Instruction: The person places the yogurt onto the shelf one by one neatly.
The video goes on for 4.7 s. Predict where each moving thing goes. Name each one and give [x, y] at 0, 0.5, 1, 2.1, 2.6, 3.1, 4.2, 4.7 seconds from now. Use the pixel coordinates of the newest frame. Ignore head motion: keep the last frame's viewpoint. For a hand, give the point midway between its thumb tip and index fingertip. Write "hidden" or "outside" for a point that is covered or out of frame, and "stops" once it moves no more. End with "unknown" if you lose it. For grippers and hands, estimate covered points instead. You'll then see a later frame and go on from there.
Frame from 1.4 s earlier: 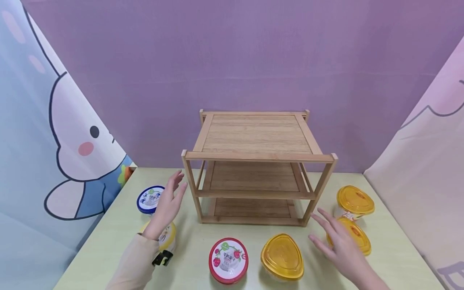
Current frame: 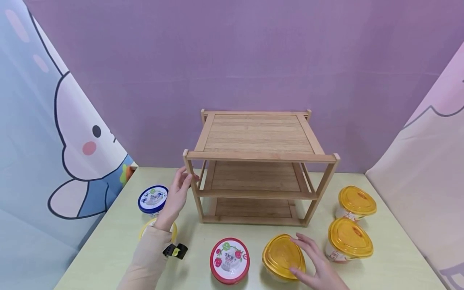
peach yogurt cup with yellow triangular lid: [284, 259] [284, 258] [284, 254] [283, 240] [283, 240] [285, 239] [290, 234] [292, 233]
right hand: [288, 255] [283, 263] [280, 259] [285, 238] [278, 240] [279, 244] [283, 236] [279, 235]

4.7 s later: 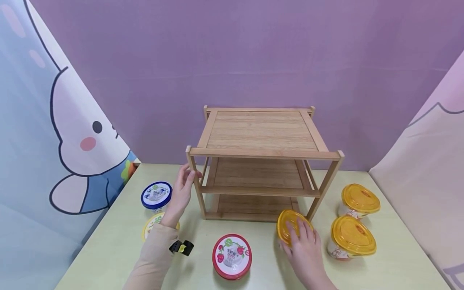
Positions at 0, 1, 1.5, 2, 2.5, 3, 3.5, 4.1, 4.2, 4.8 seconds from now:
right hand: [281, 232] [295, 236] [288, 229] [281, 220] [280, 223] [281, 232] [284, 227] [281, 222] [282, 224] [283, 231]

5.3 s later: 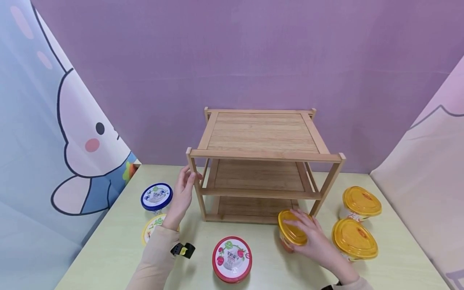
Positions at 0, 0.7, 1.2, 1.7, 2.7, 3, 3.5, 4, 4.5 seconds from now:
peach yogurt cup with yellow triangular lid: [297, 230] [296, 230] [297, 230] [293, 229] [287, 225] [287, 218] [285, 198] [274, 168] [261, 139]
right hand: [286, 234] [289, 230] [291, 230] [288, 231] [283, 223] [285, 216] [286, 194] [274, 161] [264, 127]

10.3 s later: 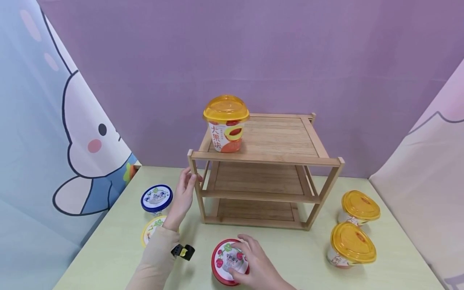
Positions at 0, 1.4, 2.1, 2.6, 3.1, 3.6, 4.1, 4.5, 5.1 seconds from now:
strawberry yogurt cup with red round lid: [231, 263] [231, 262] [232, 261] [232, 261] [232, 261] [234, 259] [238, 252] [245, 245] [255, 234]
right hand: [227, 260] [224, 269] [224, 267] [226, 267] [226, 265] [227, 264] [233, 256] [240, 248] [251, 237]

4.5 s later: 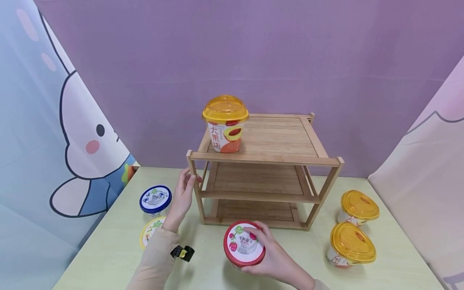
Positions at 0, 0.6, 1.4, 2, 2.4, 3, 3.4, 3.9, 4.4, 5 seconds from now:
strawberry yogurt cup with red round lid: [245, 246] [255, 235] [271, 213] [285, 192] [295, 179] [304, 151] [304, 139] [304, 131] stops
right hand: [240, 249] [251, 238] [269, 213] [285, 190] [296, 175] [306, 143] [305, 130] [304, 119] stops

